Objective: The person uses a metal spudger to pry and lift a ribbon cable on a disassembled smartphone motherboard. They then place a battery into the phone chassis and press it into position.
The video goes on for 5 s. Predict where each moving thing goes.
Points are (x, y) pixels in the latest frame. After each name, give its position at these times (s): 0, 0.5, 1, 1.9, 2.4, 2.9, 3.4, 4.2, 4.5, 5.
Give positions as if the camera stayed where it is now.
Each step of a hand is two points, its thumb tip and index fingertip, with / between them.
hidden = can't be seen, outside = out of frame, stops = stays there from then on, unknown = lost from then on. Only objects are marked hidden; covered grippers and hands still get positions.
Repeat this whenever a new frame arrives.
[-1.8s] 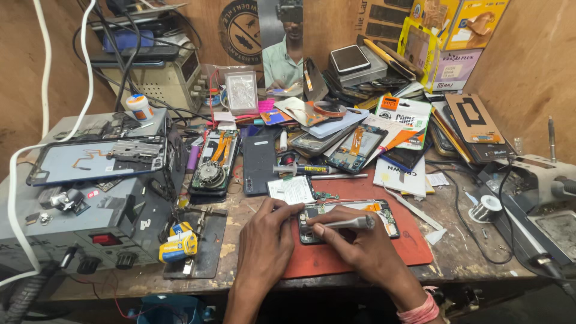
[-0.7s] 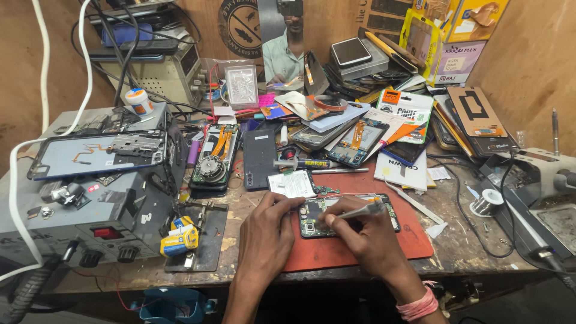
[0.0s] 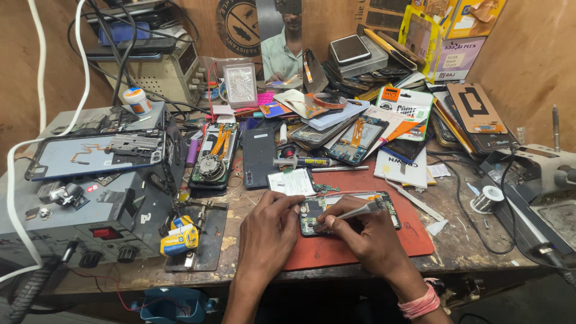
slim metal spudger tool: (351, 214) (356, 214) (354, 216) (369, 206) (374, 198) (362, 199) (361, 202) (365, 201) (372, 197) (375, 192)
left hand: (297, 209)/(301, 199) (294, 211)/(301, 199) (294, 212)/(301, 200) (320, 223)/(301, 195) (327, 240)/(304, 197) (325, 242)/(307, 193) (322, 238)/(313, 194) (324, 241)/(308, 195) (323, 241)/(313, 201) (320, 244)/(319, 206)
right hand: (329, 218)/(325, 219) (334, 217)/(326, 222) (335, 227)/(334, 224) (350, 209)/(344, 212) (356, 192)/(349, 194) (341, 195)/(342, 193) (342, 202)/(339, 202) (350, 203)/(343, 212) (357, 195)/(349, 198) (357, 186)/(357, 174)

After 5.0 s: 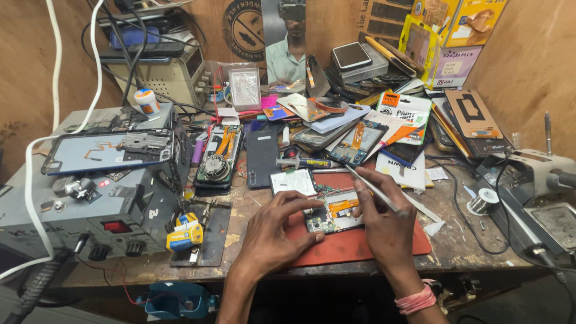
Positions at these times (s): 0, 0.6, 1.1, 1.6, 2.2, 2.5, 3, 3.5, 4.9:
slim metal spudger tool: (374, 190) (373, 179) (368, 169) (357, 173) (352, 196) (346, 205) (347, 183) (330, 186) (331, 185)
left hand: (321, 240)/(321, 203) (289, 195)/(296, 194) (297, 212)/(303, 206) (285, 204)/(283, 190) (299, 209)/(295, 203) (304, 210)/(300, 197) (322, 232)/(301, 183) (326, 241)/(302, 181) (326, 243)/(298, 179)
right hand: (357, 184)/(358, 173) (336, 208)/(381, 146) (362, 186)/(379, 156) (357, 184)/(353, 165) (345, 199)/(347, 188) (340, 210)/(340, 199) (333, 194)/(331, 191) (318, 194)/(325, 192) (316, 196)/(320, 189)

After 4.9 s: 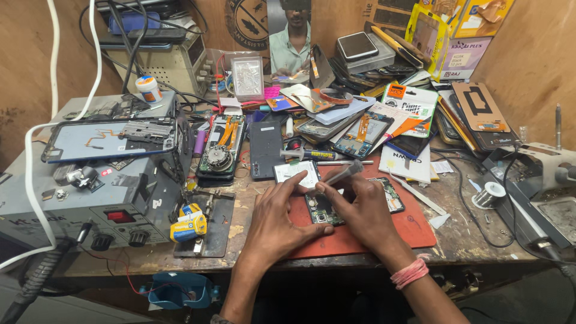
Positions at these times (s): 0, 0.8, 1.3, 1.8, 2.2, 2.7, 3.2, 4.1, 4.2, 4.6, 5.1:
opened smartphone chassis with orange ribbon cable: (354, 202) (355, 202) (354, 201) (353, 202) (353, 203) (351, 203) (350, 203) (344, 195) (343, 194) (344, 200) (343, 201)
slim metal spudger tool: (337, 178) (347, 174) (348, 174) (356, 173) (360, 174) (362, 173) (368, 171) (375, 158) stops
left hand: (332, 235)/(304, 172) (332, 234)/(304, 172) (332, 234)/(303, 172) (331, 233)/(305, 172) (301, 195)/(298, 185) (331, 233)/(311, 181) (330, 233)/(315, 182) (320, 224)/(314, 165) (317, 223)/(312, 166) (325, 222)/(314, 169) (332, 186)/(332, 173)
right hand: (322, 189)/(325, 182) (333, 181)/(336, 177) (333, 180)/(336, 179) (344, 176)/(349, 175) (348, 172)/(353, 178) (350, 172)/(352, 176) (357, 168)/(361, 171) (396, 170)/(395, 160) (394, 171)/(388, 160) (366, 185)/(360, 168) (365, 186)/(358, 173)

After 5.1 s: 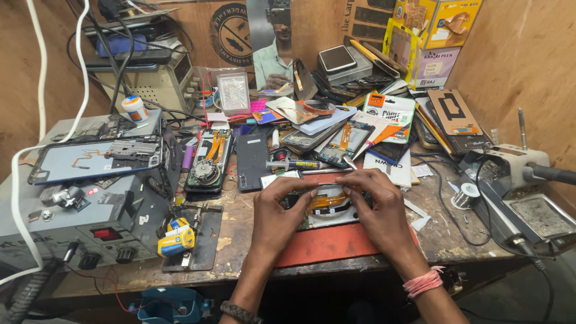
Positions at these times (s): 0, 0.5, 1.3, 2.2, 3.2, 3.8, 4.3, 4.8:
right hand: (346, 190)/(339, 178) (347, 189)/(346, 174) (331, 188)/(340, 181) (331, 189)/(343, 185) (338, 187)/(341, 186) (344, 187)/(343, 183) (352, 179)/(345, 183) (341, 188)/(343, 184)

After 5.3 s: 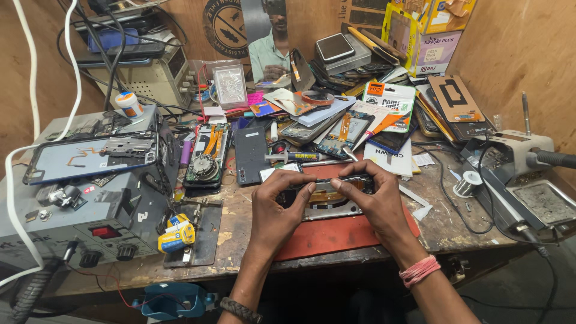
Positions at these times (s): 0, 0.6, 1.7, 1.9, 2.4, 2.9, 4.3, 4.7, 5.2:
left hand: (312, 186)/(313, 178) (311, 186)/(313, 178) (312, 187)/(312, 176) (312, 186)/(311, 176) (312, 186)/(310, 177) (323, 185)/(316, 175) (331, 183)/(326, 176) (330, 181)/(335, 172) (326, 187)/(343, 170)
right hand: (335, 185)/(342, 177) (335, 186)/(342, 178) (342, 186)/(341, 176) (343, 185)/(343, 175) (346, 184)/(347, 175) (346, 184)/(346, 176) (351, 178)/(348, 169) (352, 178)/(347, 168) (357, 175)/(348, 169)

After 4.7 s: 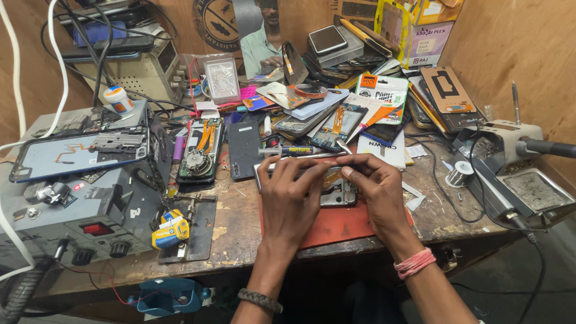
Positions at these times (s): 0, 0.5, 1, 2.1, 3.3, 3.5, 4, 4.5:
right hand: (345, 170)/(341, 161) (351, 168)/(342, 161) (346, 171)/(342, 162) (347, 169)/(342, 160) (343, 170)/(339, 163) (347, 170)/(341, 163) (360, 171)/(350, 165) (342, 173)/(344, 168)

